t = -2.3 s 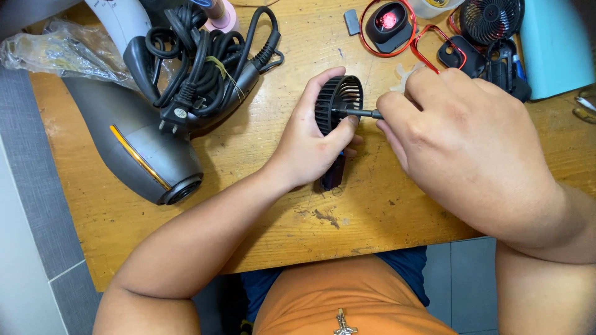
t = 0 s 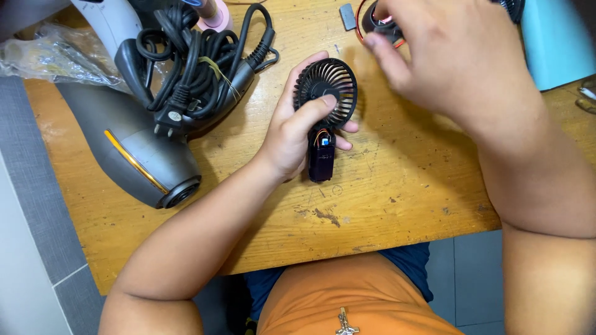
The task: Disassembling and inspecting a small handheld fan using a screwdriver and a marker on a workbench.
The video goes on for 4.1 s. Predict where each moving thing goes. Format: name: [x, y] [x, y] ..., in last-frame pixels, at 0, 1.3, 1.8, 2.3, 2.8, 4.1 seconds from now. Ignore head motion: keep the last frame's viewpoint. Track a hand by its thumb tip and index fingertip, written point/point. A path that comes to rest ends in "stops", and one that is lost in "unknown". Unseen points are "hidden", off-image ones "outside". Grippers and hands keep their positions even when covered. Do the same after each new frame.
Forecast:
black fan rear housing with grille and handle: [325, 110] [339, 121] [329, 114] [338, 115] [340, 113] [315, 101]
black screwdriver: hidden [400, 129] [433, 81] [394, 125] [393, 131] [395, 112]
black round motor cover: [325, 95] [368, 108] [403, 70] [389, 47] stops
small silver motor with blue end: hidden [345, 113] [334, 104] [345, 107] [364, 114] [377, 106]
left hand: [331, 98]/[324, 57] [329, 88]/[353, 72] [305, 76]/[357, 86] [321, 83]/[348, 72] [326, 87]/[346, 69] [280, 71]/[338, 71]
right hand: [367, 45]/[379, 28] [369, 118]/[370, 97] [404, 82]/[413, 65] [356, 122]/[368, 93] [363, 121]/[368, 101] [379, 116]/[382, 102]

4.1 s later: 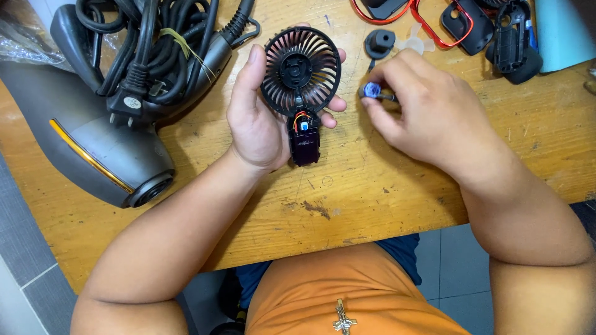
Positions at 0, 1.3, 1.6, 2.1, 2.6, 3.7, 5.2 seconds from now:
black fan rear housing with grille and handle: [301, 86] [315, 90] [322, 85] [339, 65] [338, 56] [323, 50] [329, 54]
black screwdriver: [391, 97] [342, 177] [356, 170] [386, 157] [399, 143] hidden [361, 117]
purple battery with wired circuit board: [304, 146] [316, 152] [322, 156] [340, 140] [352, 136] [320, 136] [315, 143]
left hand: [258, 50]/[327, 49] [284, 62]/[335, 62] [315, 76]/[349, 80] [330, 100]/[344, 75] [322, 95]/[338, 61] [321, 114]/[337, 77] [327, 121]/[341, 93]
right hand: [373, 101]/[376, 85] [324, 166]/[308, 140] [327, 165]/[318, 142] [342, 158]/[340, 118] [353, 158]/[352, 111] [384, 107]/[367, 88] [354, 123]/[356, 116]

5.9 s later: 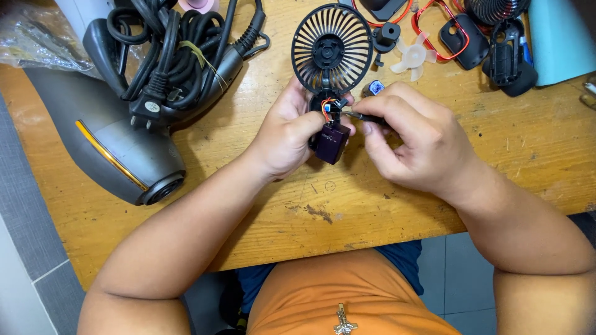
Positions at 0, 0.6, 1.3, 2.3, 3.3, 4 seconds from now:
black fan rear housing with grille and handle: [331, 63] [341, 67] [349, 66] [354, 69] [333, 43] [333, 42]
black screwdriver: [368, 117] [367, 123] [359, 123] [362, 128] [413, 92] [427, 49]
purple battery with wired circuit board: [332, 142] [341, 146] [345, 142] [344, 140] [355, 123] [355, 123]
left hand: [333, 118]/[333, 80] [339, 113]/[338, 63] [341, 128]/[333, 52] [335, 121]/[337, 57] [321, 96]/[309, 36] [323, 93]/[292, 21]
right hand: [364, 121]/[360, 107] [348, 123]/[350, 110] [339, 126]/[345, 118] [351, 118]/[351, 119] [380, 92]/[387, 72] [432, 63]/[431, 34]

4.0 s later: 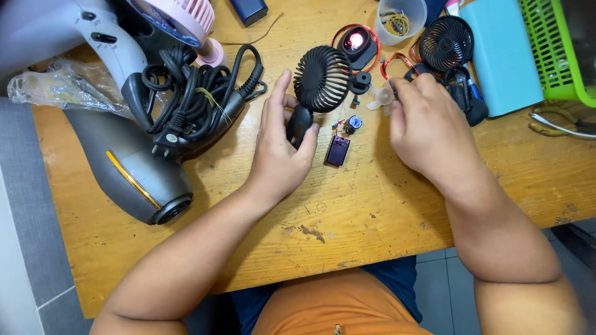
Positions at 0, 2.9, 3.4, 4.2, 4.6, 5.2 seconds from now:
black fan rear housing with grille and handle: [319, 88] [306, 101] stops
black screwdriver: [395, 93] [393, 134] [397, 139] stops
blue marker pen: [473, 88] [473, 88] hidden hidden [468, 74] [466, 57]
black fan front housing with grille and handle: [449, 58] [449, 58] [449, 58] [449, 58] [449, 58] [437, 66]
left hand: [311, 128]/[285, 74] [411, 327]/[416, 321] unknown
right hand: [397, 103]/[395, 81] [374, 126]/[369, 108] [484, 86]/[477, 70] [445, 88]/[450, 81] [455, 72]/[459, 67] [455, 73]/[463, 81]

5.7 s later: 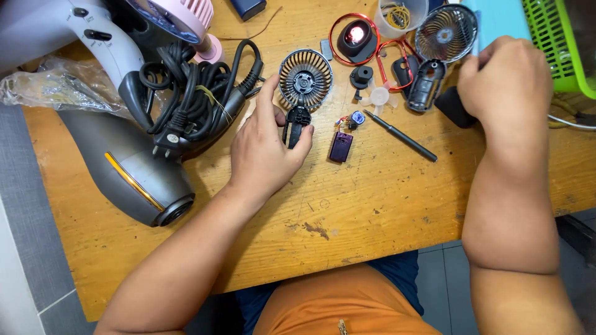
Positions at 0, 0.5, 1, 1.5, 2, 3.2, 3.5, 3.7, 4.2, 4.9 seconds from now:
black fan rear housing with grille and handle: [304, 91] [310, 92] [314, 97] [313, 99] [324, 107] [332, 134] [332, 137] [331, 143] stops
blue marker pen: [476, 37] [410, 67] [387, 79] [463, 97] [479, 95] [408, 160] [409, 162] [408, 160] [400, 165] [396, 162]
left hand: [308, 129]/[274, 77] [314, 134]/[307, 124] [318, 145]/[318, 120] [316, 144]/[308, 113] [321, 147]/[326, 118] [334, 169]/[332, 138] [337, 177]/[339, 143] [335, 176]/[342, 152] [338, 175]/[340, 151] [337, 171]/[337, 160]
right hand: [474, 57]/[483, 66] [403, 92]/[389, 78] [378, 105]/[368, 105] [454, 103]/[441, 90] [481, 97]/[471, 88] [378, 160]/[384, 142] [377, 161]/[382, 144] [374, 161]/[380, 144] [372, 168]/[373, 148] [365, 162]/[370, 143]

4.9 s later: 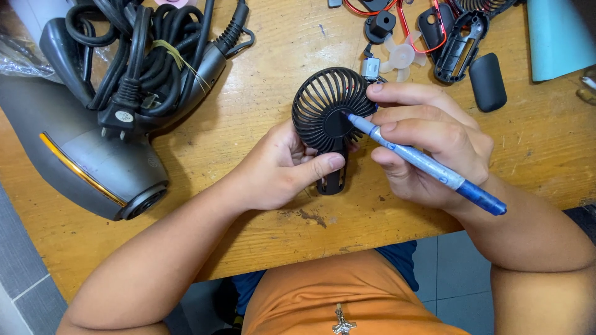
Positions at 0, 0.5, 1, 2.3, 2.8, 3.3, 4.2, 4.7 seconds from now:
black fan rear housing with grille and handle: [332, 119] [332, 118] [332, 119] [332, 118] [321, 121] [321, 117] stops
blue marker pen: [425, 163] [423, 163] [424, 170] [448, 141] [424, 156] [404, 156] [402, 154] [401, 165]
left hand: [340, 159]/[341, 143] [339, 159]/[347, 135] [338, 159]/[348, 136] [290, 106]/[321, 85] [292, 105]/[315, 98] stops
right hand: [380, 156]/[388, 130] [375, 153]/[382, 131] [375, 161]/[377, 144] [412, 146]/[402, 120] [379, 158]/[375, 135] [362, 157]/[363, 130] [358, 151]/[362, 129] [351, 161]/[353, 142]

